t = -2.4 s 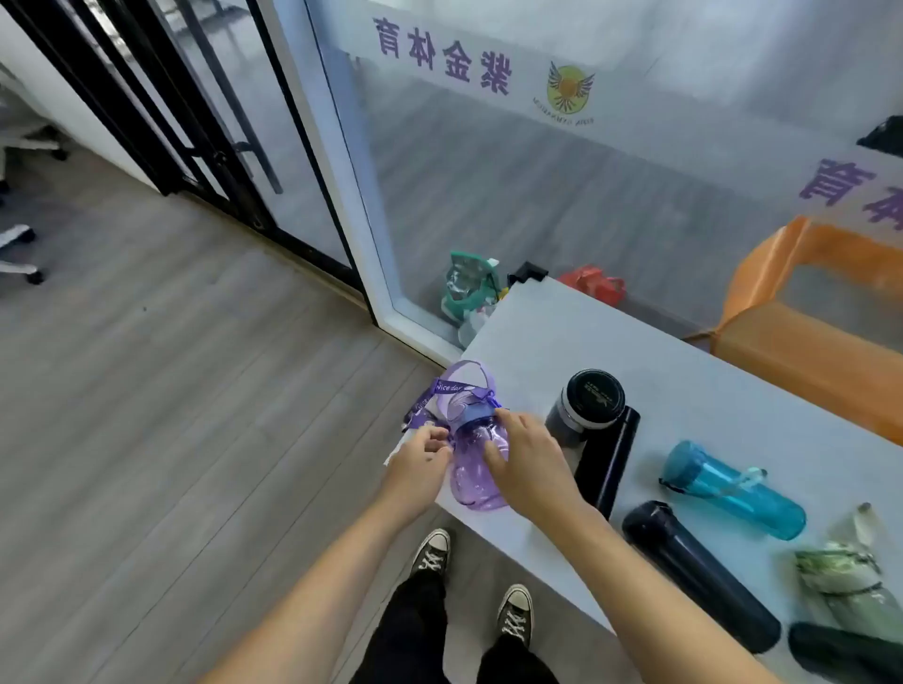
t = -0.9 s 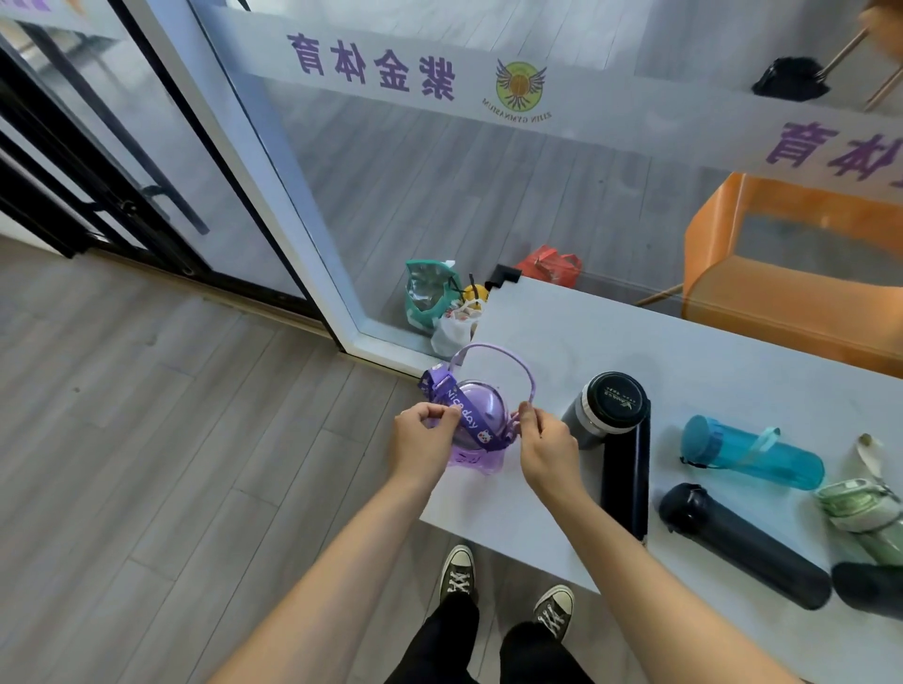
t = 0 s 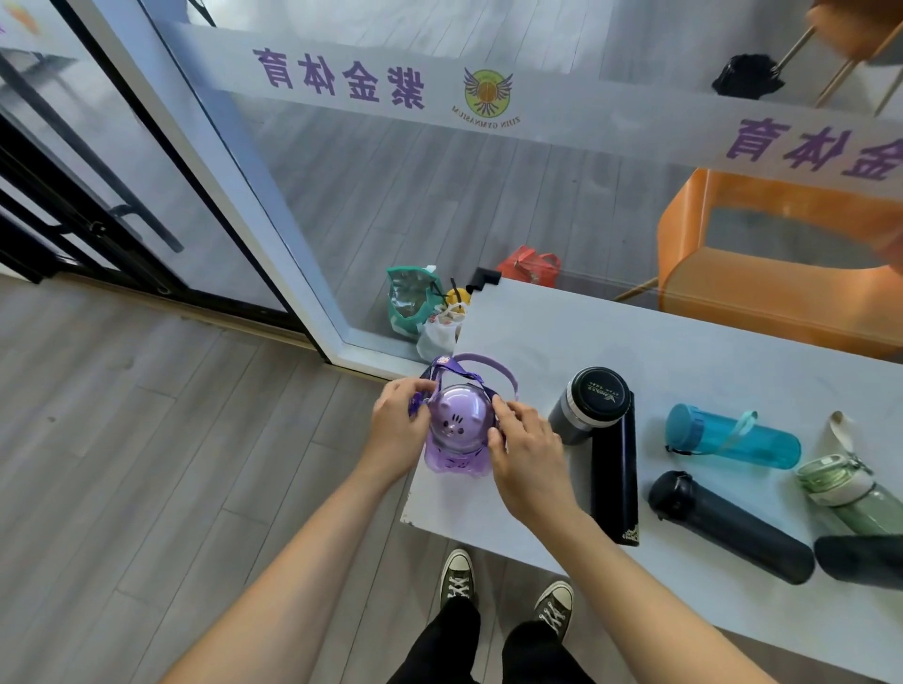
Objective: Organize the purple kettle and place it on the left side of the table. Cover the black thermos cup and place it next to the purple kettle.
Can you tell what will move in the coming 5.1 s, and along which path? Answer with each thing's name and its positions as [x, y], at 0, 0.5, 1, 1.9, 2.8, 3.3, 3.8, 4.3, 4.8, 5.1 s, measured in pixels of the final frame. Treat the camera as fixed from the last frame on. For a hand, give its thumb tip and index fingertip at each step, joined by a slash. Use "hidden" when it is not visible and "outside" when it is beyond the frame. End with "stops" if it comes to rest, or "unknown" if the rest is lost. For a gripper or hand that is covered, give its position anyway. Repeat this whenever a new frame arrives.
purple kettle with strap: [460, 426] [460, 422] [485, 331] [513, 278] stops
black thermos cup with silver band: [587, 406] [587, 406] [587, 406] [587, 406] [587, 406] [588, 399] [606, 332] [620, 285] stops
left hand: [423, 408]/[436, 392] [442, 401]/[441, 384] [479, 308]/[469, 302] [502, 255]/[495, 249] [535, 341]/[541, 338] [578, 393]/[576, 380] [598, 326]/[594, 318] [611, 275]/[605, 268] [608, 275]/[600, 267] [604, 284]/[586, 276]
right hand: [497, 430]/[497, 398] [481, 414]/[474, 409] [498, 313]/[499, 314] [529, 249]/[536, 251] [636, 331]/[627, 336] [612, 388]/[609, 392] [629, 316]/[626, 322] [641, 268]/[639, 276] [634, 272]/[631, 280] [642, 279]/[642, 288]

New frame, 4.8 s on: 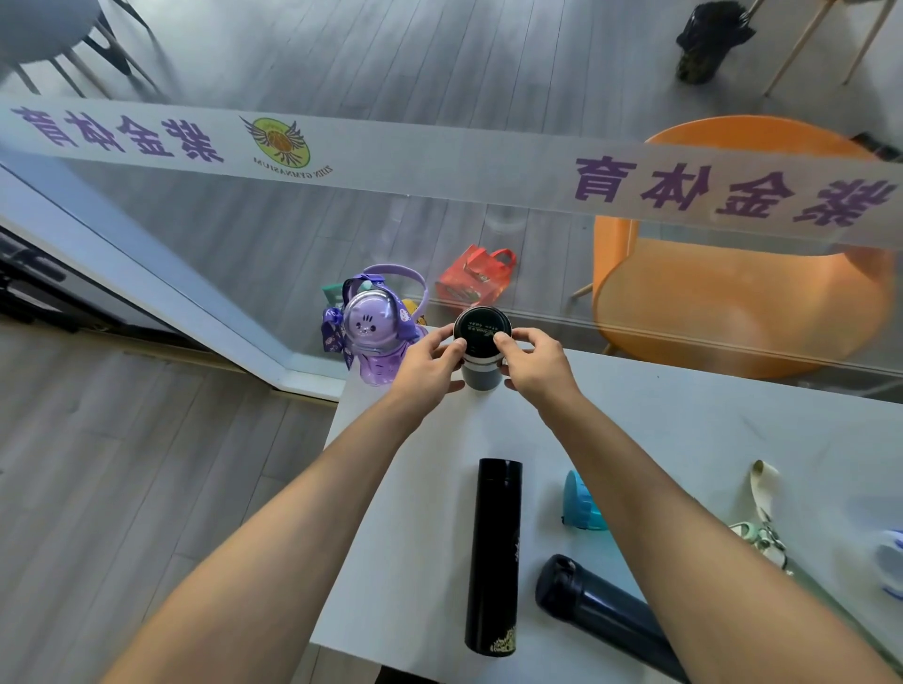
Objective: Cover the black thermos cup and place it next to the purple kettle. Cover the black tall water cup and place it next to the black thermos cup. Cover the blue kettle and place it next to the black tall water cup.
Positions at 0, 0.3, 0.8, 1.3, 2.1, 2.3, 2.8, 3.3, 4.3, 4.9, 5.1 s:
tall black cup with gold print: [494, 556] [494, 556] [496, 549] [490, 546] [455, 574] [452, 573] [465, 550] [472, 524] [573, 362] stops
left hand: [462, 342]/[462, 327] [458, 354]/[448, 338] [462, 589]/[470, 561] [463, 661]/[466, 578] [438, 576]/[428, 579] [451, 624]/[432, 596] [423, 612]/[436, 552] [435, 563]/[447, 535] [564, 352]/[561, 347] [554, 357]/[546, 351] [566, 433]/[553, 414]
right hand: [498, 333]/[505, 335] [506, 341]/[518, 343] [522, 581]/[518, 559] [486, 670]/[507, 615] [474, 626]/[466, 626] [475, 626]/[470, 618] [445, 585]/[485, 540] [439, 581]/[477, 524] [613, 351]/[602, 342] [628, 361]/[627, 350] [652, 425]/[651, 406]

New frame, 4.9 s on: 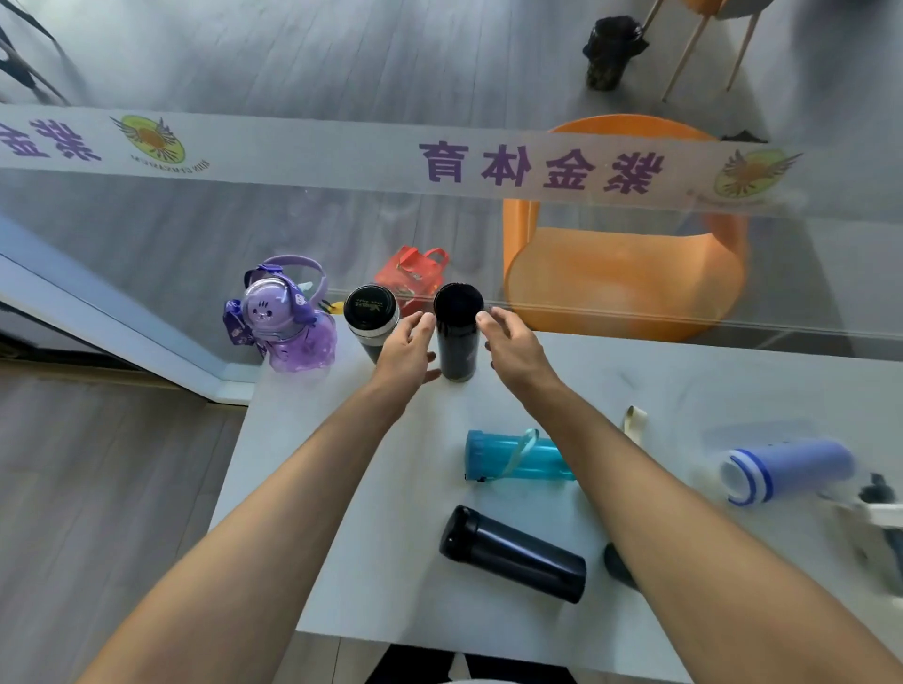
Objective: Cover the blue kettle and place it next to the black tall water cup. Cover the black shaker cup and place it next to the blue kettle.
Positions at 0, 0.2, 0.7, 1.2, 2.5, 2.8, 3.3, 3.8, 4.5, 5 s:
translucent blue bottle: [522, 457] [522, 457] [522, 457] [506, 442] [550, 344] stops
black shaker cup: [512, 554] [512, 554] [512, 554] [512, 554] [512, 554] [512, 554] [512, 554] [519, 550] [520, 522] [553, 469]
left hand: [427, 321]/[427, 320] [444, 388]/[438, 376] [483, 489]/[486, 422] [526, 454]/[500, 414] [528, 366]/[534, 326] [511, 384]/[512, 345] [429, 522]/[452, 489] [451, 523]/[461, 523] [491, 530]/[496, 509] [522, 483]/[529, 466]
right hand: [484, 318]/[494, 312] [509, 371]/[514, 357] [521, 501]/[537, 461] [535, 449]/[539, 437] [578, 335]/[574, 327] [591, 340]/[590, 332] [515, 522]/[514, 505] [501, 595]/[516, 546] [551, 527]/[541, 526] [584, 475]/[582, 468]

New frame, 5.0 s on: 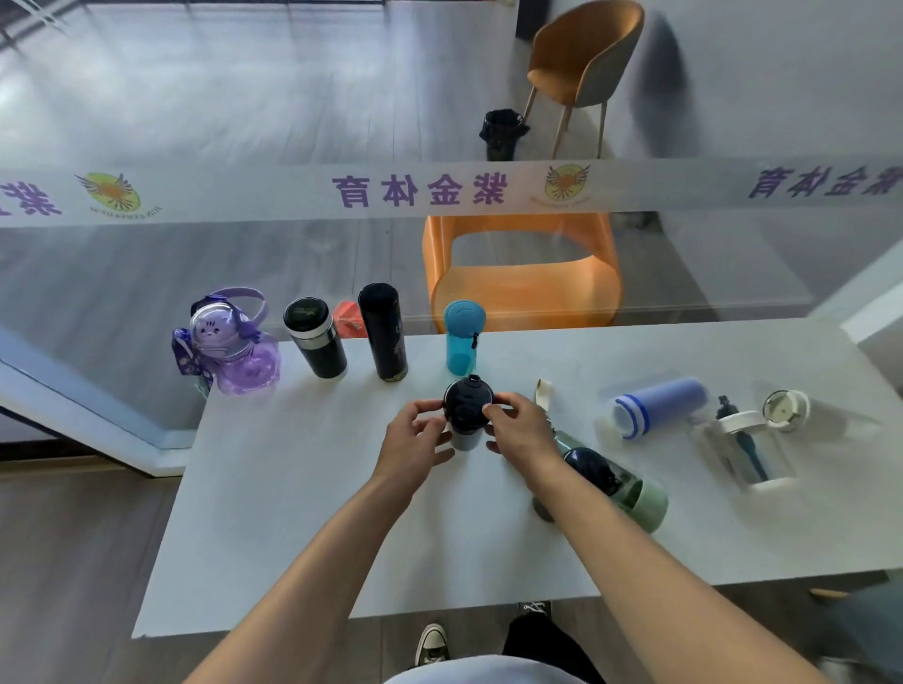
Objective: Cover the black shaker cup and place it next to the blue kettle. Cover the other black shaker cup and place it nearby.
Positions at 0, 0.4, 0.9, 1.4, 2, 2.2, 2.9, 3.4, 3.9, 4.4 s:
black shaker cup: [467, 410] [514, 365] [541, 334] stops
black shaker cup: [581, 477] [581, 477] [581, 477] [581, 477] [581, 477] [581, 477] [586, 500] [630, 402] [640, 334] [616, 327]
left hand: [440, 416]/[445, 405] [497, 365]/[496, 351] [534, 330]/[532, 320] [537, 327]/[530, 313] [534, 328]/[525, 313] [536, 340]/[528, 329] [572, 469]/[588, 475] [625, 379]/[620, 386] [638, 335]/[631, 333] [612, 335]/[605, 322]
right hand: [486, 402]/[486, 400] [537, 355]/[531, 355] [565, 318]/[555, 322] [563, 311]/[556, 315] [560, 309]/[553, 315] [575, 318]/[573, 321] [603, 486]/[594, 499] [655, 376]/[659, 385] [659, 318]/[650, 320] [635, 309]/[626, 311]

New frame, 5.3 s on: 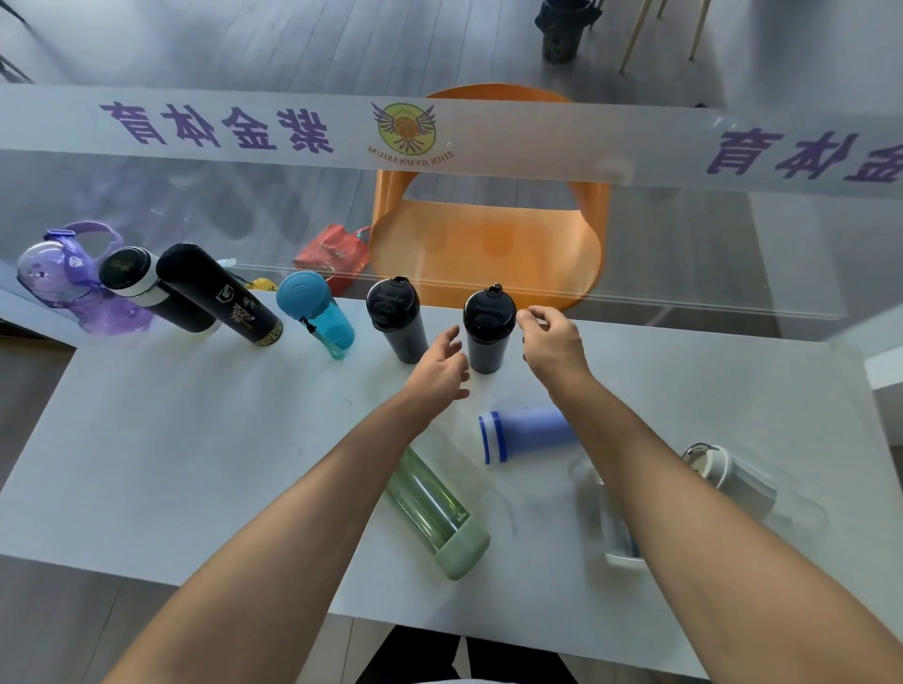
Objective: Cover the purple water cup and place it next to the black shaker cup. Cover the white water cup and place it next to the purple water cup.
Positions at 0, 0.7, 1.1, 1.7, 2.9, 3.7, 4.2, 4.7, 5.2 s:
lavender cup with blue rings: [533, 432] [524, 433] [531, 437] [570, 388] [588, 349] [588, 349] [588, 349] [588, 349] [593, 339]
white-lidded cup with straw: [615, 519] [615, 519] [615, 519] [615, 519] [615, 519] [652, 480] [654, 485] [705, 393] [692, 375]
left hand: [457, 359]/[458, 329] [477, 482]/[492, 439] [517, 445]/[514, 421] [543, 412]/[547, 372] [576, 452]/[573, 438] [622, 484]/[612, 474] [620, 502]/[617, 481] [681, 420]/[670, 400] [620, 369]/[615, 306]
right hand: [523, 312]/[524, 314] [498, 495]/[545, 442] [531, 471]/[552, 447] [584, 387]/[594, 381] [662, 433]/[668, 431] [673, 484]/[675, 496] [679, 496]/[676, 484] [709, 409]/[718, 391] [678, 408]/[698, 355]

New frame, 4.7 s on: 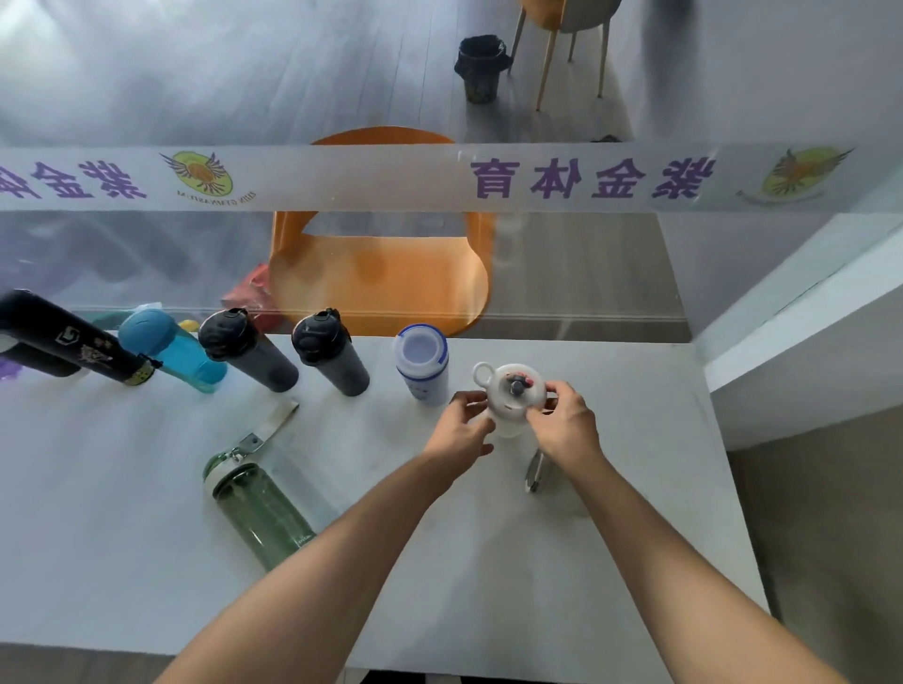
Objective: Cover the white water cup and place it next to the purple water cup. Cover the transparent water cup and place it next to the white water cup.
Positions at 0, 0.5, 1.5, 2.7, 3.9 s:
lavender cup with blue rings: [423, 362] [427, 354] [412, 346] [403, 337] [402, 345]
white-lidded cup with straw: [515, 396] [509, 382] [477, 355] stops
transparent cup with grey sleeve: [543, 474] [543, 474] [543, 474] [543, 474] [588, 494]
left hand: [492, 424]/[491, 406] [440, 380]/[433, 322] [327, 367]/[329, 311] [404, 358]/[409, 309] [557, 515]/[567, 463]
right hand: [525, 412]/[540, 394] [500, 413]/[521, 362] [462, 380]/[495, 336] [448, 371]/[491, 334] [592, 528]/[614, 489]

